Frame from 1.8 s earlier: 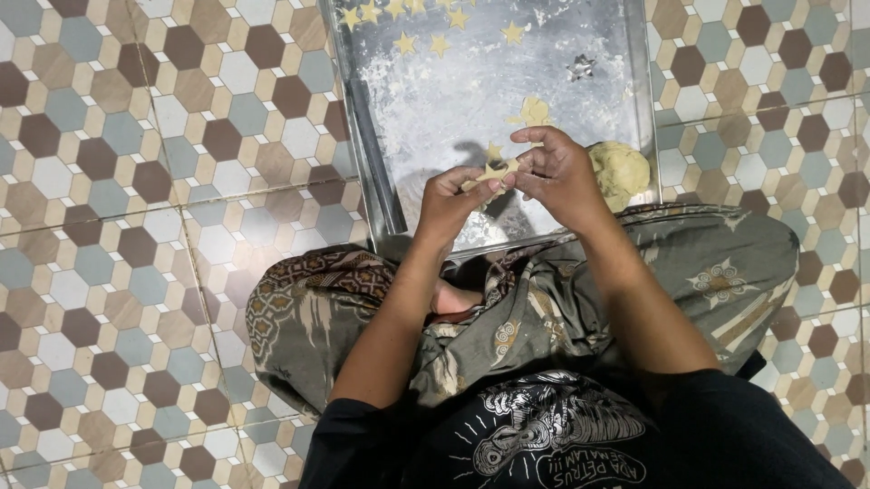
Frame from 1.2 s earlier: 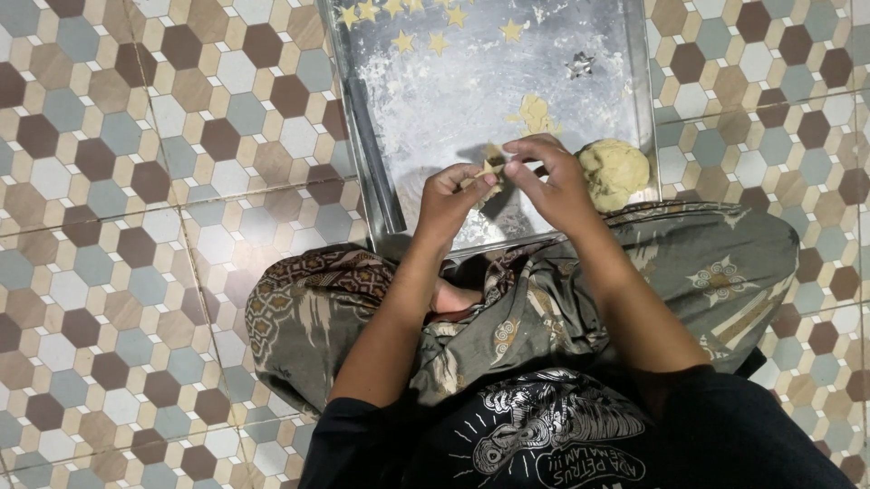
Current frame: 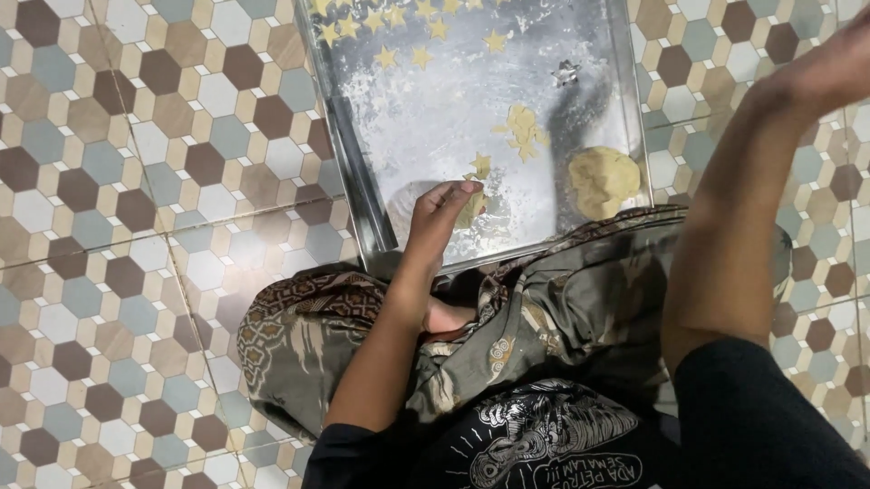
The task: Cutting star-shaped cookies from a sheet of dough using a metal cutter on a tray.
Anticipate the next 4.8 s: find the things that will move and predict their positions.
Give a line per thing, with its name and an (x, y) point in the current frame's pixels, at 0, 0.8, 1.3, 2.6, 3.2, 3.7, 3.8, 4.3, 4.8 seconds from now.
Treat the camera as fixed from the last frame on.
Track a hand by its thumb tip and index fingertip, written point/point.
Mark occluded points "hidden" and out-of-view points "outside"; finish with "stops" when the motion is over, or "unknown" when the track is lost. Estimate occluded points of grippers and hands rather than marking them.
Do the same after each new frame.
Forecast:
flat piece of dough: (470, 204) (478, 199) (488, 203) (492, 209) (495, 203) (496, 198) (498, 197) (512, 203) (516, 215)
small dough scrap: hidden hidden hidden hidden hidden hidden hidden (486, 184) (460, 183)
left hand: (467, 188)/(478, 188) (468, 171)/(478, 169) (479, 193)/(485, 177) (471, 188)/(481, 176) (463, 184)/(469, 171) (476, 186)/(481, 174) (476, 186)/(481, 173) (473, 188)/(477, 172) (509, 207)/(501, 196)

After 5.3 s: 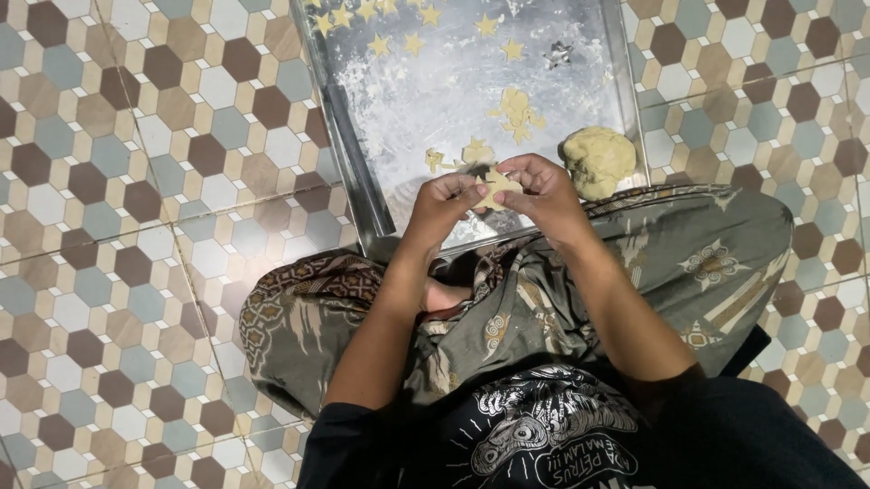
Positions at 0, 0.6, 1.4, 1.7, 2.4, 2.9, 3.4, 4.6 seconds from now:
flat piece of dough: (496, 190) (494, 190) (490, 187) (493, 188) (495, 186) (493, 186) (515, 192) (535, 184)
dough star: hidden hidden hidden hidden hidden hidden (454, 164) (549, 34)
left hand: (487, 189)/(483, 194) (482, 187)/(478, 196) (474, 180)/(469, 187) (475, 179)/(470, 191) (475, 178)/(469, 194) (475, 177)/(469, 187) (459, 172)/(458, 178) (516, 97)/(500, 95)
right hand: (495, 196)/(501, 169) (493, 190)/(502, 170) (479, 198)/(492, 169) (477, 197)/(491, 171) (477, 197)/(493, 171) (473, 195)/(490, 171) (497, 196)/(511, 176) (548, 174)/(543, 163)

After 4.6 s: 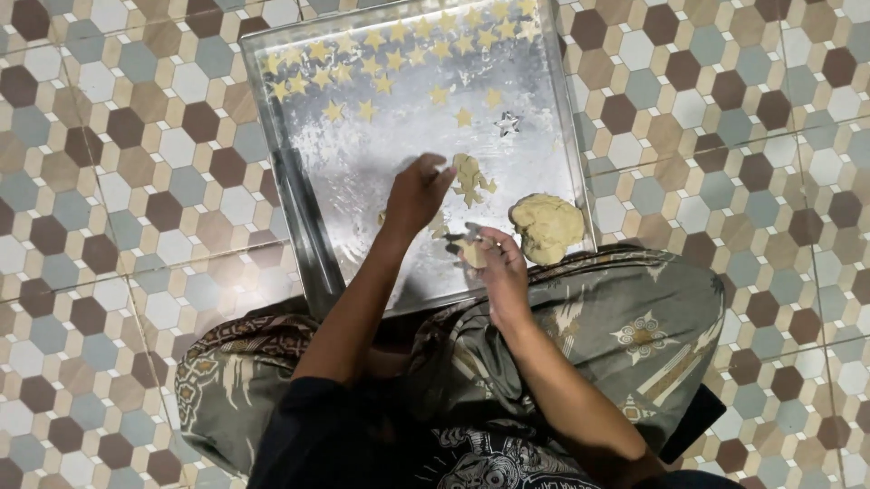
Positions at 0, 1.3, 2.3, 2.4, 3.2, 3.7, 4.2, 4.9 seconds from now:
flat piece of dough: (472, 251) (458, 266) (475, 258) (472, 258) (462, 271) (467, 265) (462, 268) (450, 263)
left hand: (452, 166)/(442, 160) (449, 274)/(447, 278) (444, 271)/(448, 269) (446, 271)/(451, 268) (448, 265)/(451, 273) (432, 259)/(422, 242) (459, 269)/(453, 263) (448, 263)/(448, 272)
right hand: (483, 243)/(482, 229) (465, 270)/(479, 245) (473, 262)/(486, 239) (473, 260)/(486, 239) (463, 272)/(473, 248) (472, 267)/(480, 242) (463, 280)/(474, 243) (471, 277)/(473, 248)

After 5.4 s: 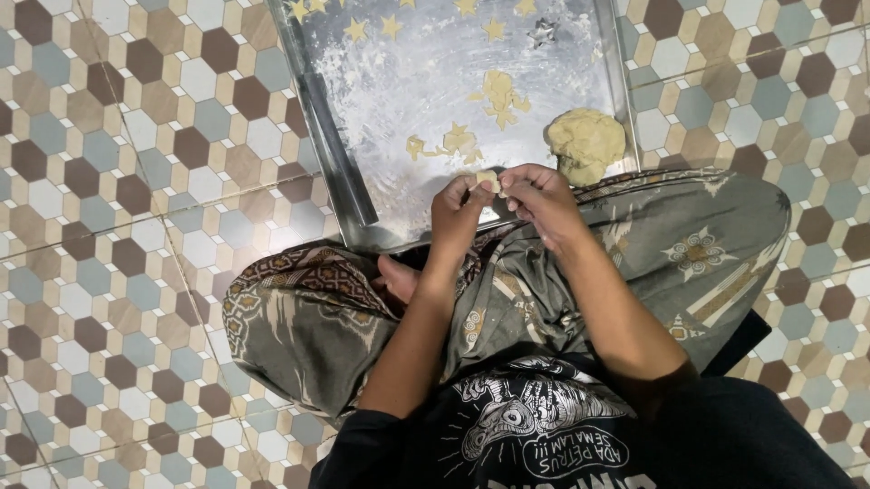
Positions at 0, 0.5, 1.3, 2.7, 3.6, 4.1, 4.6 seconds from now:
flat piece of dough: (488, 182) (491, 183) (501, 190) (544, 146) hidden hidden hidden
dough star: hidden hidden hidden hidden (460, 178) (446, 43) outside
left hand: (487, 179)/(487, 194) (491, 182)/(490, 196) (493, 192)/(498, 197) (451, 178)/(449, 174) (457, 186)/(453, 167) (414, 155)/(407, 143) (415, 152)/(410, 143)
right hand: (508, 185)/(505, 183) (506, 189)/(505, 187) (508, 174)/(513, 184) (531, 158)/(533, 162) (464, 191)/(466, 192) (448, 55)/(452, 62) outside

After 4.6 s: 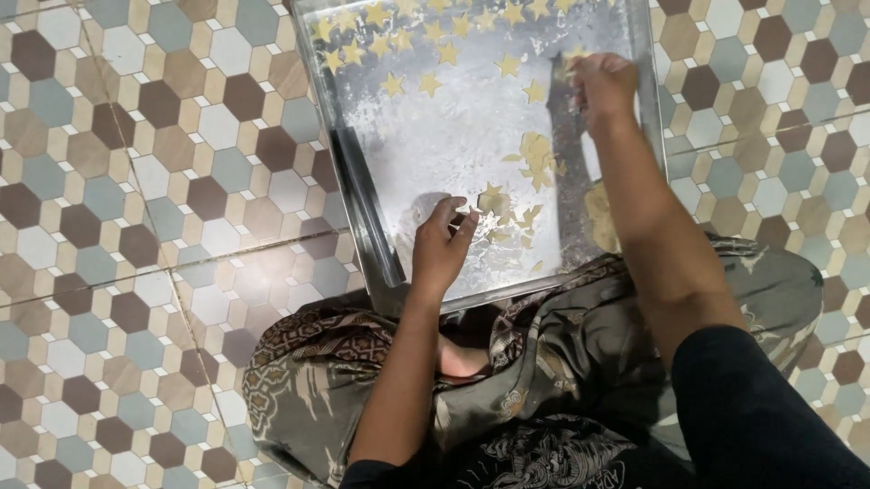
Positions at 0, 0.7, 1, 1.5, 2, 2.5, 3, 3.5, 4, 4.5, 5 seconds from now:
dough star: (534, 92) (534, 92) (534, 92) (534, 92) (534, 92) (534, 92) (534, 92) (534, 92) (534, 92) (543, 79) (566, 32)
dough star: (568, 71) (568, 71) (568, 71) (568, 71) (568, 71) (568, 71) (581, 46) (594, 20) stops
dough star: (575, 60) (609, 27) (615, 22) (614, 13) stops
right hand: (575, 62)/(579, 63) (605, 43)/(624, 22) (615, 35)/(621, 23) (620, 32)/(629, 11) (622, 38)/(628, 16) (572, 84)/(602, 58) (583, 56)/(590, 42) (580, 59)/(592, 42) (563, 108)/(573, 85) (547, 90)/(557, 78) (570, 45)/(578, 31)

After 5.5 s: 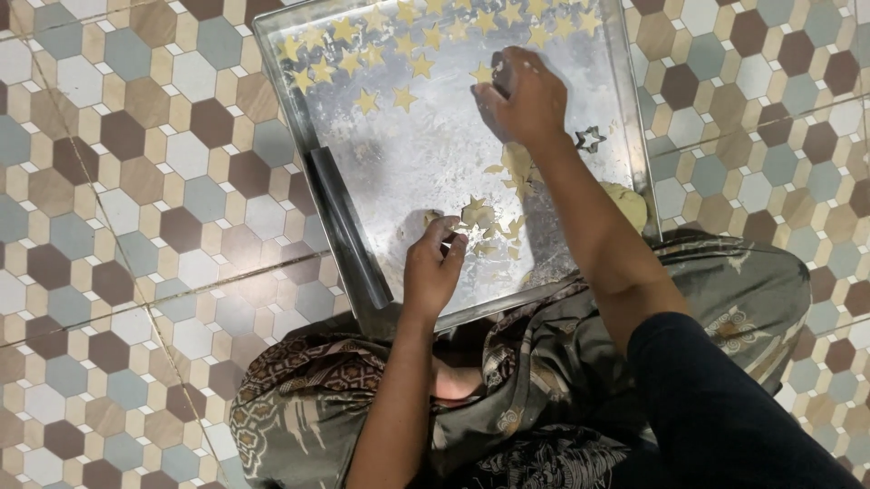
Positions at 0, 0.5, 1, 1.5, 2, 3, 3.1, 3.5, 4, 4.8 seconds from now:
dough star: (483, 75) (505, 51) (511, 46) stops
dough star: (421, 67) (421, 67) (421, 67) (421, 67) (419, 71) (478, 51) stops
dough star: (404, 98) (404, 98) (404, 98) (404, 98) (404, 98) (404, 98) (404, 98) (408, 100) (443, 76) (460, 64)
right hand: (483, 85)/(501, 57) (506, 61)/(510, 45) (517, 64)/(528, 50) (449, 103)/(448, 81) (430, 83)/(431, 64) (485, 62)/(486, 44) (459, 78)/(463, 57) (403, 112)/(418, 92) (453, 86)/(456, 72) (468, 77)/(471, 59)

